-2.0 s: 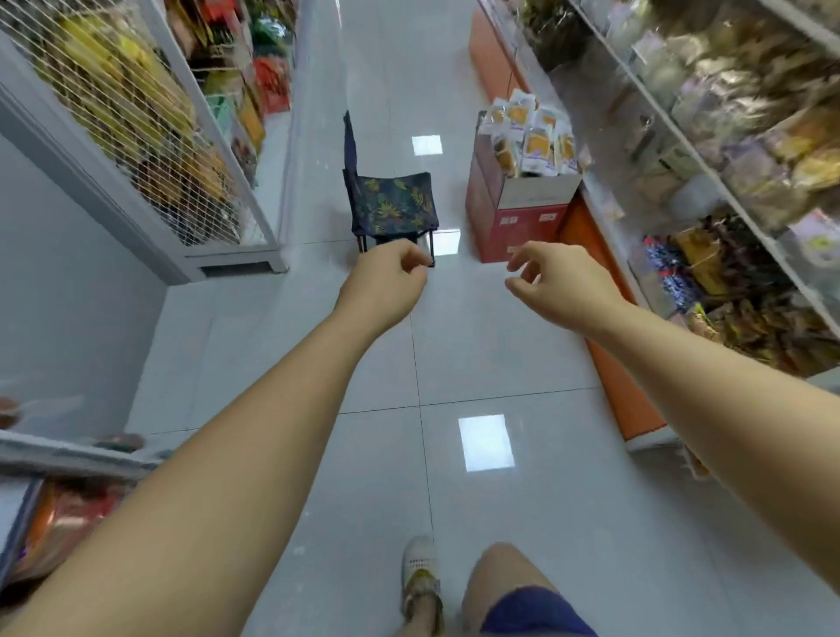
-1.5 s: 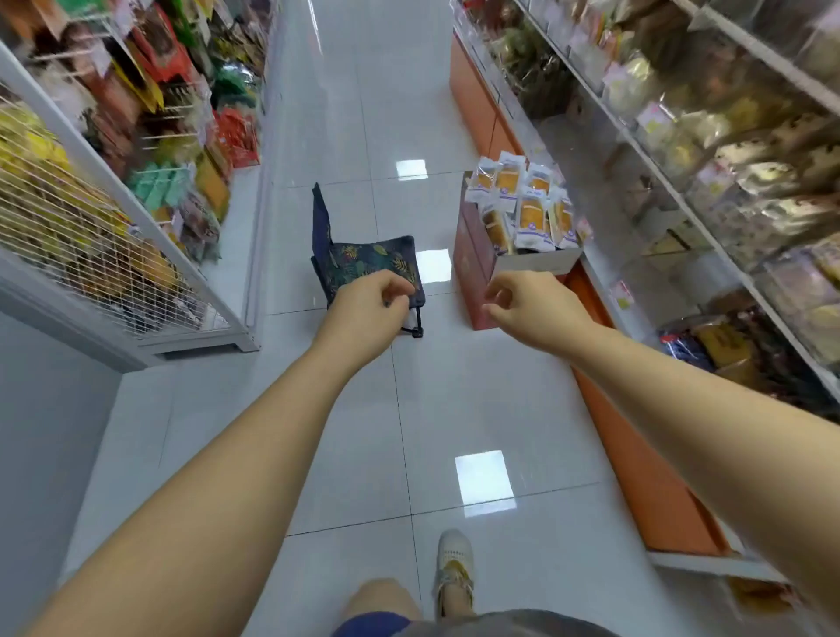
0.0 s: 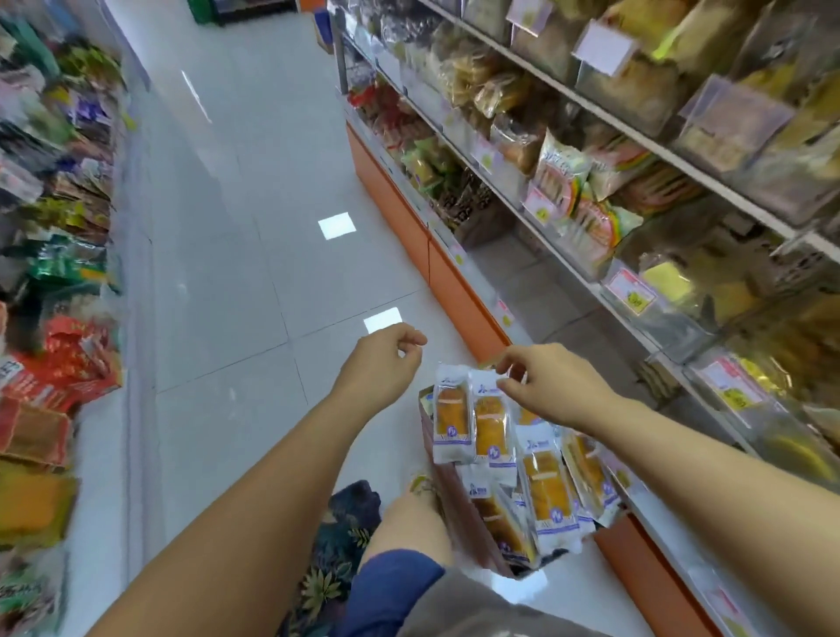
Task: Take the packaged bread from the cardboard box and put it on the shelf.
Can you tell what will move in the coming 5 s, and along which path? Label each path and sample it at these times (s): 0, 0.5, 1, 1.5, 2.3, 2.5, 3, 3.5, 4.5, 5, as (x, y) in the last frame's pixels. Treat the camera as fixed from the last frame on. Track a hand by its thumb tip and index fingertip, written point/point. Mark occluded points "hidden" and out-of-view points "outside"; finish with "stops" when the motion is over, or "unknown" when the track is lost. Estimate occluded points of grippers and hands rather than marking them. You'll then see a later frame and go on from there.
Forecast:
white bread packet: (491, 427) (491, 427) (491, 427) (495, 438) (493, 433) (494, 428) (524, 428) (668, 505) (748, 511) (756, 522)
white bread packet: (547, 486) (547, 486) (547, 486) (546, 464) (552, 475) (546, 474) (585, 487) (758, 578) outside outside
left hand: (413, 341)/(426, 336) (459, 276)/(468, 282) (489, 364)/(500, 367) (521, 427)/(523, 422) (499, 413)/(487, 396) (500, 421)/(478, 419) (527, 407)/(525, 406) (658, 485)/(650, 486) (722, 495)/(722, 498) (728, 501)/(724, 502)
right hand: (495, 371)/(494, 365) (512, 311)/(514, 318) (529, 433)/(539, 431) (525, 465)/(555, 444) (523, 492)/(569, 484) (517, 489)/(550, 495) (553, 499)/(595, 508) (681, 543)/(737, 583) (817, 580)/outside unknown

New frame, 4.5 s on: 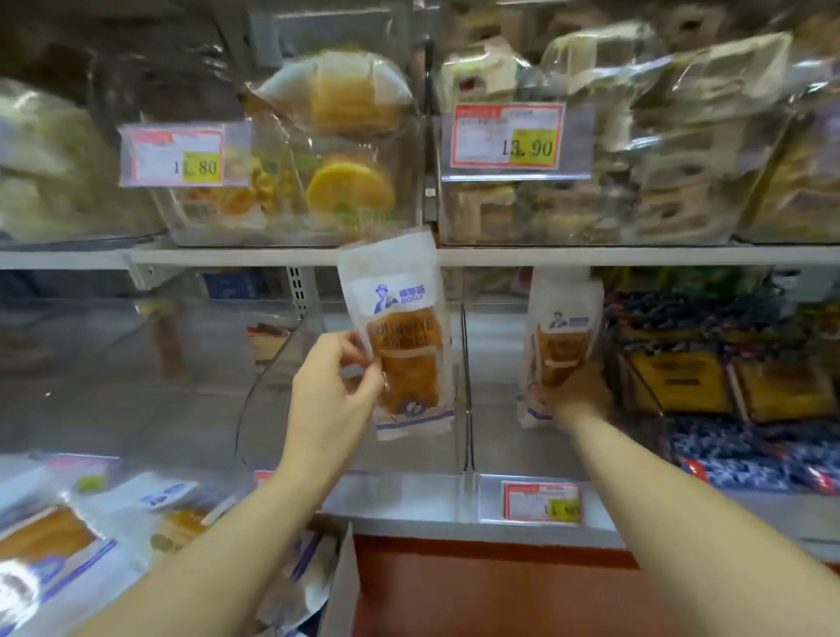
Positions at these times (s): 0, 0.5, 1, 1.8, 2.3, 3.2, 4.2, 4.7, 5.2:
white bread packet: (400, 339) (430, 355) (493, 353) (580, 379) (571, 363) (563, 392) stops
white bread packet: hidden hidden hidden hidden hidden (241, 593) outside outside outside
white bread packet: (19, 547) (19, 547) (19, 547) (19, 547) (19, 547) (19, 547) (19, 547) (55, 577) (59, 557)
left hand: (376, 361)/(375, 361) (398, 371)/(393, 374) (437, 372)/(436, 372) (540, 380)/(539, 385) (564, 384)/(554, 381) (182, 562)/(210, 527) outside outside outside

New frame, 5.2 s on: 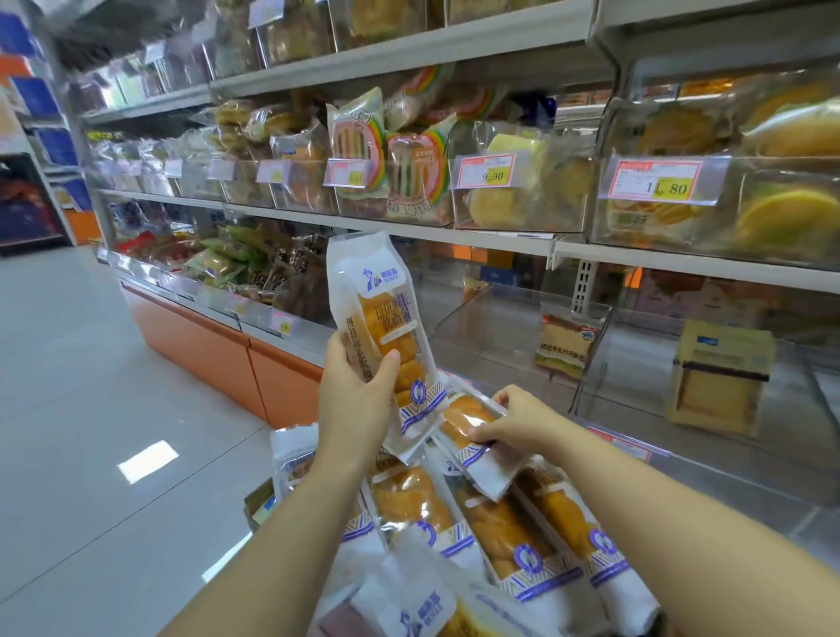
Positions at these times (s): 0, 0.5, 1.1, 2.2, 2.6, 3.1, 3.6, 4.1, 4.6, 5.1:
white bread packet: (387, 339) (569, 355) outside outside outside outside hidden hidden hidden hidden
white bread packet: (470, 428) (681, 356) outside outside outside outside outside stops
white bread packet: (453, 611) (453, 611) (453, 611) (453, 611) (453, 611) (453, 611) (453, 611) (453, 611) (493, 627) (487, 588)
white bread packet: (571, 525) (571, 525) (571, 525) (571, 525) (571, 525) (571, 525) (571, 525) (552, 498) (564, 508) (608, 449)
left hand: (395, 343)/(371, 316) (582, 356)/(528, 321) outside outside outside outside (713, 435)/(706, 412) (470, 512)/(460, 491) (464, 623)/(459, 543) (522, 539)/(500, 521)
right hand: (465, 431)/(488, 407) (724, 420)/(780, 366) outside outside outside outside (818, 478)/(807, 434) (557, 554)/(565, 479) (557, 554)/(583, 520) (642, 489)/(648, 447)

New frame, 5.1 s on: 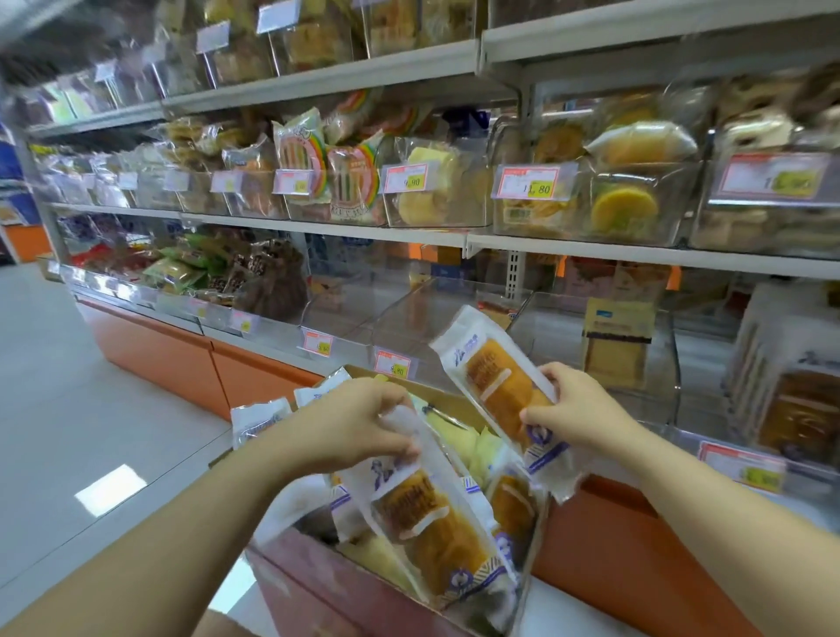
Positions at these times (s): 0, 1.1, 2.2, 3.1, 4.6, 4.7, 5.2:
white bread packet: (427, 525) (729, 380) (794, 380) (797, 421) hidden hidden hidden
white bread packet: (507, 394) outside outside outside outside stops
white bread packet: (325, 394) (325, 394) (325, 394) (325, 394) (325, 394) (325, 394) (349, 455)
left hand: (418, 446)/(403, 435) (806, 304)/(802, 311) outside (818, 445)/(813, 378) (467, 406)/(475, 390) (418, 406)/(428, 391) (342, 469)/(346, 438)
right hand: (519, 413)/(524, 383) outside outside outside (556, 412)/(543, 397) (508, 421)/(498, 408) (406, 462)/(428, 428)

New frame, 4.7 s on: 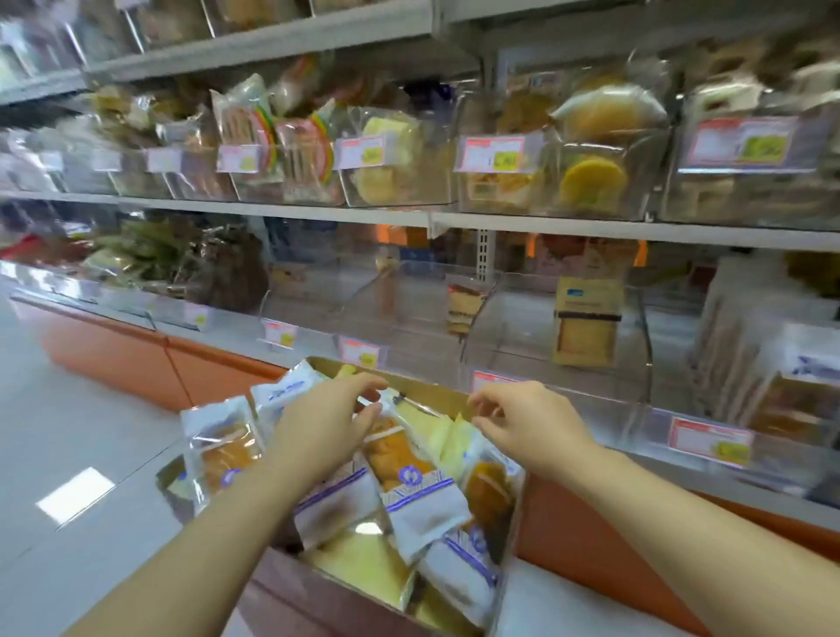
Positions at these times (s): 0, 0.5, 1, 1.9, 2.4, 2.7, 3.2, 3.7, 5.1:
white bread packet: (302, 427) (307, 459) (317, 457) (364, 482) (557, 305) (684, 297) (681, 309) (688, 324) hidden
white bread packet: (404, 473) (390, 465) (420, 431) (404, 445) (566, 324) (688, 323) (677, 339) (670, 335) (671, 318)
left hand: (378, 402)/(389, 385) (298, 475)/(303, 439) (309, 472)/(316, 434) (379, 423)/(378, 436) (540, 346)/(523, 286) (659, 340)/(661, 292) (655, 337)/(661, 308) (647, 337)/(651, 319) (595, 357)/(611, 341)
right hand: (473, 411)/(464, 397) (368, 461)/(393, 422) (402, 436)/(414, 410) (388, 425)/(389, 416) (582, 343)/(580, 273) (714, 344)/(733, 283) (700, 348)/(711, 309) (658, 346)/(696, 310) (656, 340)/(648, 313)

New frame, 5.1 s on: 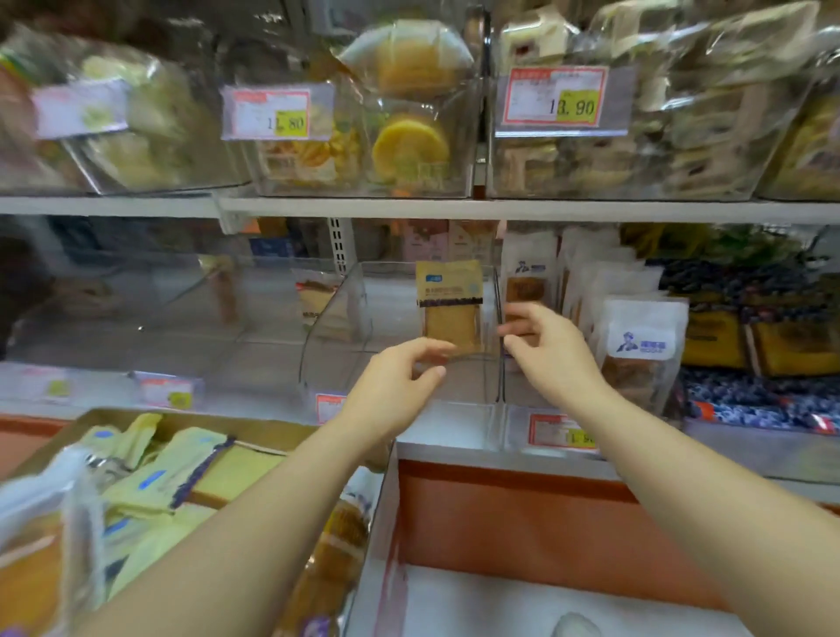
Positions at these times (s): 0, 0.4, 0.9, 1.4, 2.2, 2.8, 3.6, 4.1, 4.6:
white bread packet: (331, 565) (331, 565) (316, 606) (138, 546) outside outside outside (221, 358) (550, 265)
white bread packet: (33, 565) (33, 565) (33, 565) (33, 565) (4, 567) (54, 479) (122, 461) (326, 334) (532, 304)
white bread packet: outside outside outside outside outside outside outside (246, 344) (557, 251)
left hand: (443, 366)/(460, 344) (192, 488)/(216, 454) (80, 604)/(113, 548) (135, 590)/(131, 482) outside outside outside (225, 443)/(186, 341) (542, 352)/(478, 250)
right hand: (506, 335)/(497, 304) (322, 485)/(311, 459) (320, 515)/(307, 525) (140, 496)/(127, 487) outside outside outside (219, 446)/(248, 324) (563, 348)/(593, 255)

